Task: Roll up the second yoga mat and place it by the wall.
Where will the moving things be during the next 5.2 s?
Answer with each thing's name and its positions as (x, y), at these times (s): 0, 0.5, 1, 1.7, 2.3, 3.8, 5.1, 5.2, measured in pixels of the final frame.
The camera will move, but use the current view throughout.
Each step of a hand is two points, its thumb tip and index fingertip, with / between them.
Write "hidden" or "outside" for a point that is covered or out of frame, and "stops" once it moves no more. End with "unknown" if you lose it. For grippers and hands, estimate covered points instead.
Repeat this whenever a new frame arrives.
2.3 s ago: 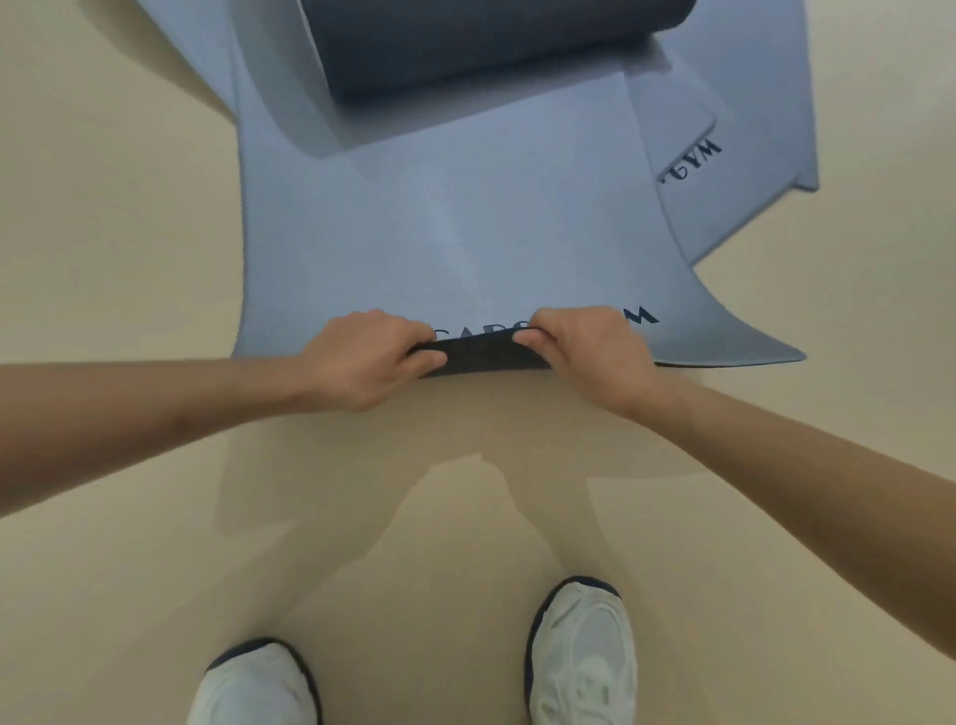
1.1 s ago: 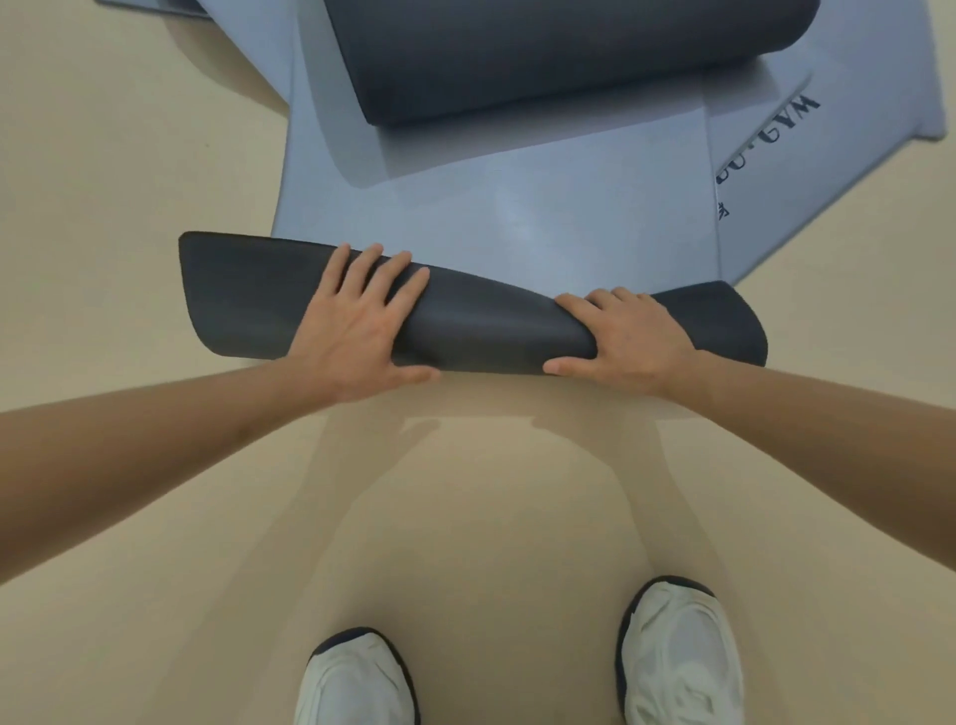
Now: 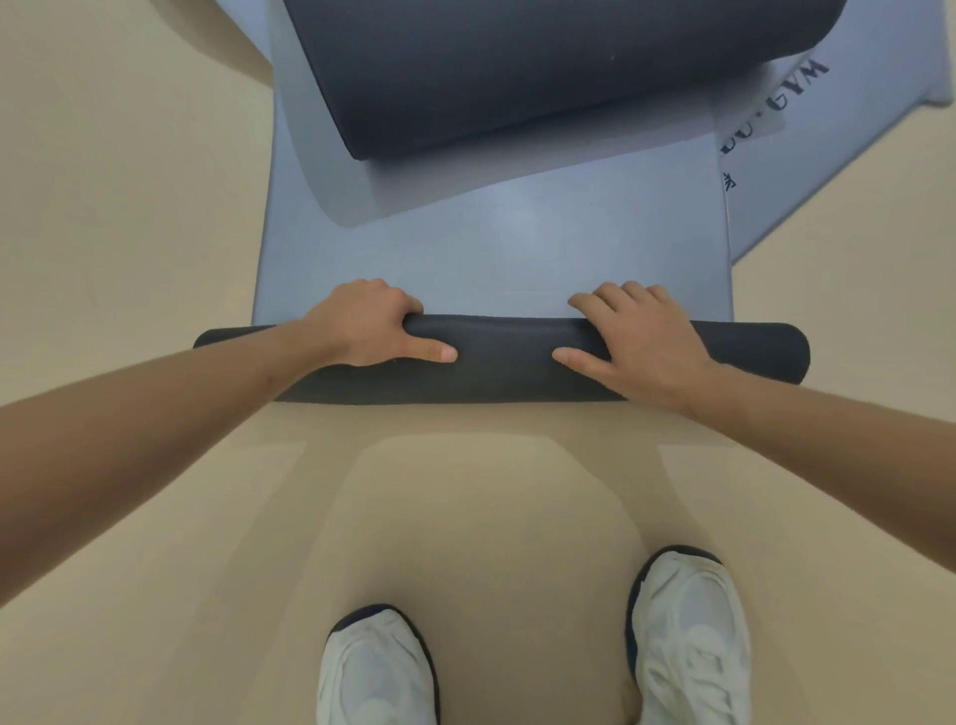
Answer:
blue and black yoga mat: (500, 254) (506, 221) (505, 215) (508, 161) (509, 123) (512, 217) (498, 121) (497, 115)
left hand: (454, 351)/(394, 340) (452, 279)/(424, 263) (476, 347)/(449, 277) (479, 207)/(457, 199) (470, 256)/(461, 172) (407, 207)/(402, 120) (473, 225)/(450, 127) (474, 230)/(450, 106)
right hand: (557, 352)/(581, 307) (541, 336)/(550, 281) (542, 298)/(562, 266) (542, 260)/(572, 194) (538, 189)/(558, 159) (533, 343)/(539, 256) (525, 217)/(561, 129) (524, 194)/(554, 106)

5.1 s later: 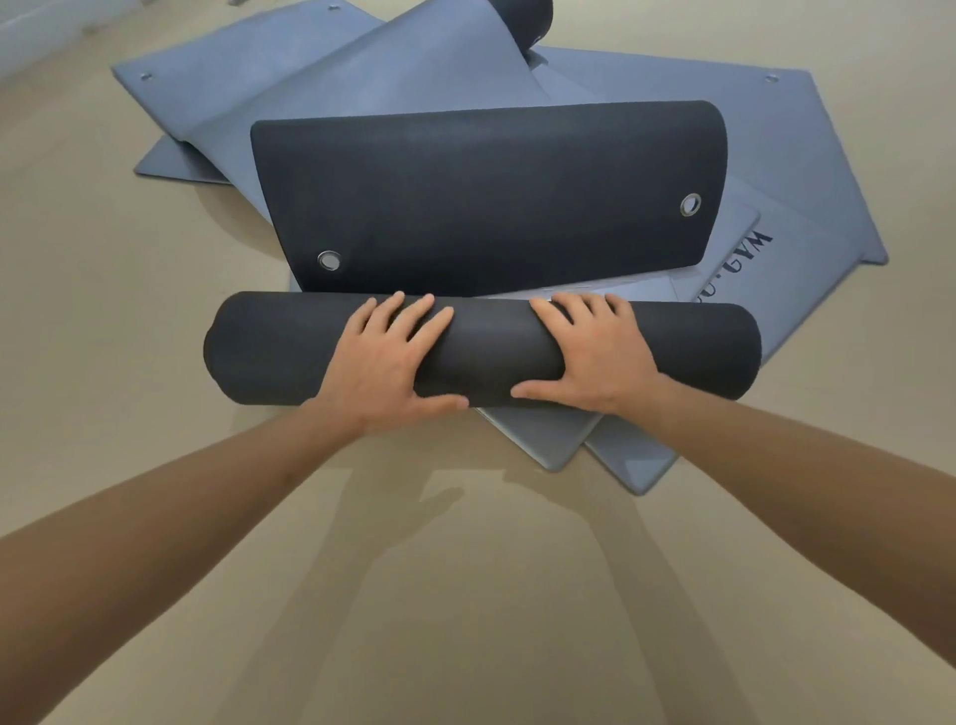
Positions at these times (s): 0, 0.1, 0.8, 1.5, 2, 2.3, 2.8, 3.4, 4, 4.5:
blue and black yoga mat: (485, 306) (485, 301) (495, 295) (469, 533) (466, 493) (456, 475) (440, 451) (445, 437) (444, 377) (442, 342)
left hand: (465, 396)/(444, 311) (466, 399)/(444, 293) (467, 361)/(435, 300) (459, 612)/(419, 542) (413, 464)/(394, 395) (427, 402)/(402, 297) (375, 316)/(349, 236) (467, 580)/(451, 447) (436, 393)/(429, 335) (441, 422)/(414, 311)
right hand: (513, 386)/(542, 306) (511, 367)/(535, 288) (536, 360)/(549, 282) (551, 582)/(532, 483) (526, 605)/(529, 474) (505, 521)/(506, 423) (505, 511)/(506, 417) (493, 465)/(501, 400) (512, 447)/(525, 340) (503, 385)/(499, 303)

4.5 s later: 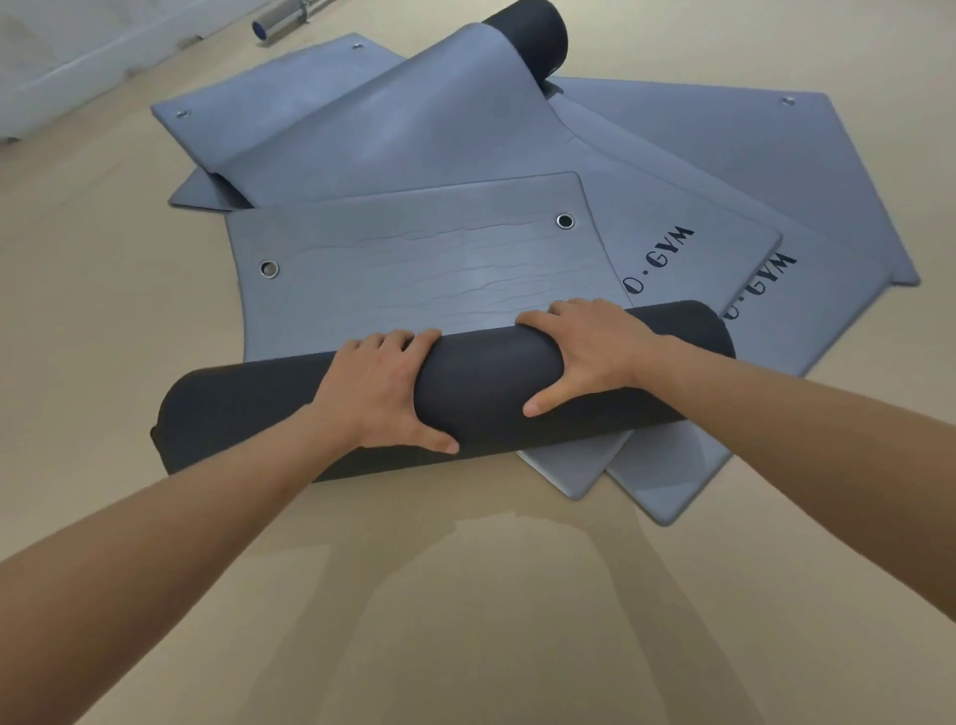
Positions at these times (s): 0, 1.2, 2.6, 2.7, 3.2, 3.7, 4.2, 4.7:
blue and black yoga mat: (463, 366) (454, 505) (433, 437) (427, 489) (382, 696) (352, 626) (346, 572) (364, 502)
left hand: (462, 446)/(436, 335) (454, 613)/(448, 480) (422, 502)/(425, 391) (416, 562)/(423, 440) outside/(401, 615) outside/(403, 615) (466, 650)/(436, 526) (465, 535)/(434, 484)
right hand: (525, 410)/(520, 326) (509, 474)/(528, 397) (539, 486)/(520, 380) (542, 549)/(522, 431) outside/(506, 590) (494, 693)/(509, 552) (621, 604)/(648, 507) (631, 542)/(672, 444)

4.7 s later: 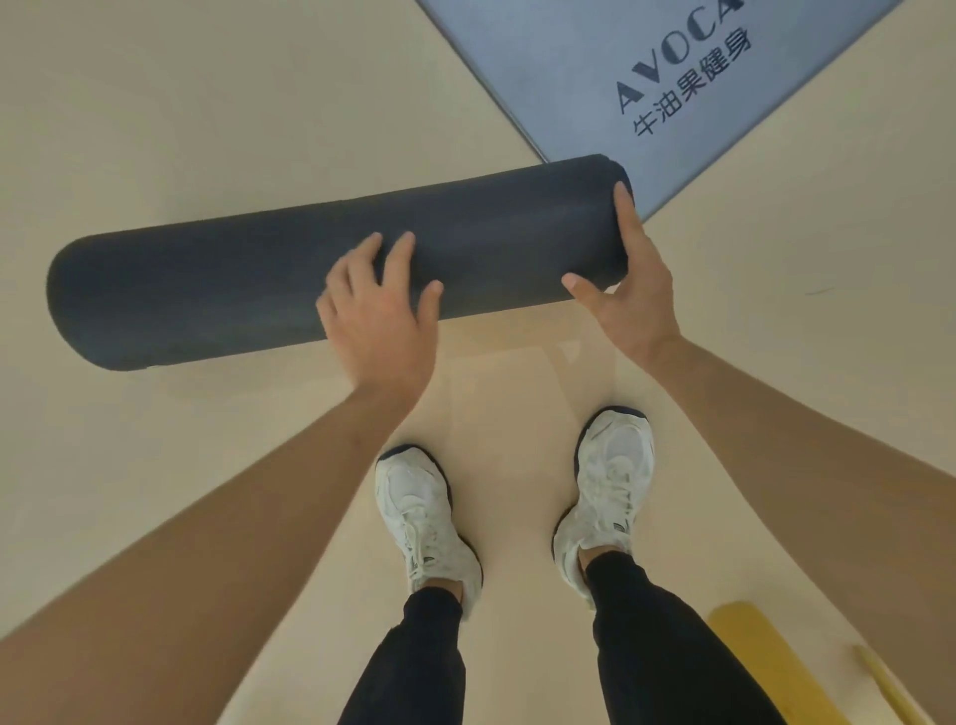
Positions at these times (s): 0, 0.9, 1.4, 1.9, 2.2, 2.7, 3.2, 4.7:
blue and black yoga mat: (344, 262) (261, 316) (115, 330) outside outside outside outside outside
left hand: (431, 283)/(401, 240) (509, 543)/(319, 460) outside unknown
right hand: (567, 279)/(624, 189) (448, 496)/(478, 400) outside unknown

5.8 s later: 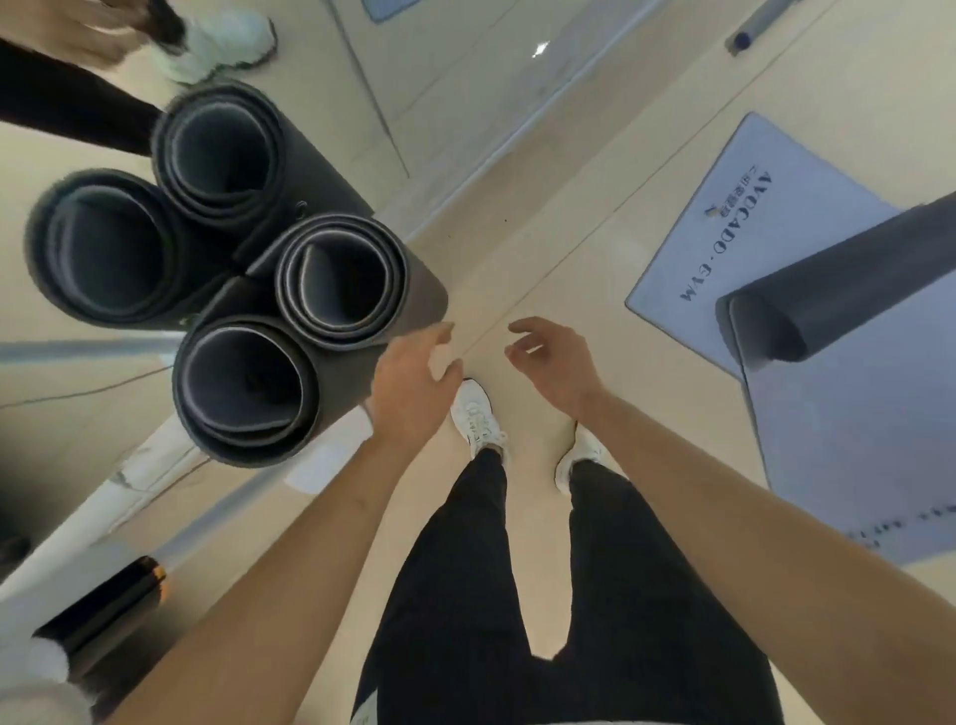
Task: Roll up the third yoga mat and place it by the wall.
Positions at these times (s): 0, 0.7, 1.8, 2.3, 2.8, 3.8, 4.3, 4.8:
blue and black yoga mat: (866, 381) (866, 381) (866, 381) (866, 381) (817, 468) (851, 507) (851, 606) (798, 591)
left hand: (453, 362)/(448, 327) (844, 601)/(842, 580) outside outside (862, 583)/(851, 552) outside/(923, 657) outside outside
right hand: (509, 349)/(507, 333) (914, 648)/(907, 625) outside outside (895, 585)/(896, 557) outside outside outside/(904, 719)

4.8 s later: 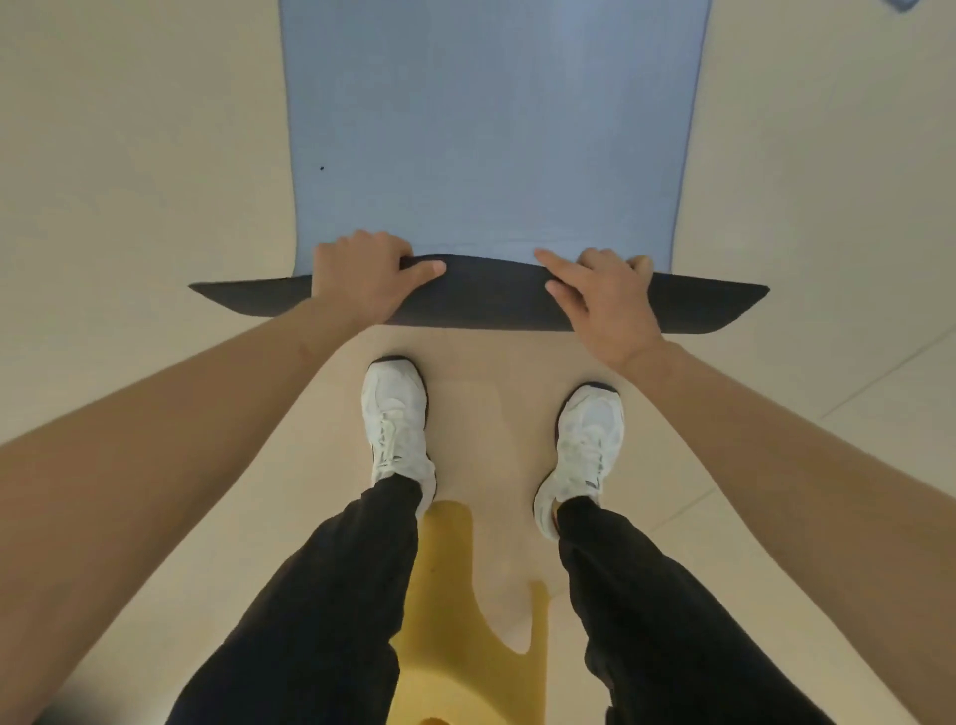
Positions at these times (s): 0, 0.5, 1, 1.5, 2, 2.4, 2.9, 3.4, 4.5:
blue and black yoga mat: (490, 149) (495, 157) (494, 147) (491, 171) (488, 165) (488, 154) (493, 131) (496, 106) (489, 78)
left hand: (441, 255)/(394, 275) (456, 331)/(433, 259) (453, 333)/(439, 262) (456, 344)/(436, 303) (457, 324)/(429, 280) (459, 295)/(440, 250) (460, 310)/(446, 243) (459, 231)/(448, 193) (447, 233)/(440, 173)
right hand: (558, 275)/(546, 250) (538, 225)/(529, 215) (505, 303)/(521, 247) (508, 340)/(527, 295) (508, 305)/(546, 288) (515, 328)/(530, 266) (514, 272)/(519, 225) (516, 264)/(545, 192) (515, 222)/(538, 176)

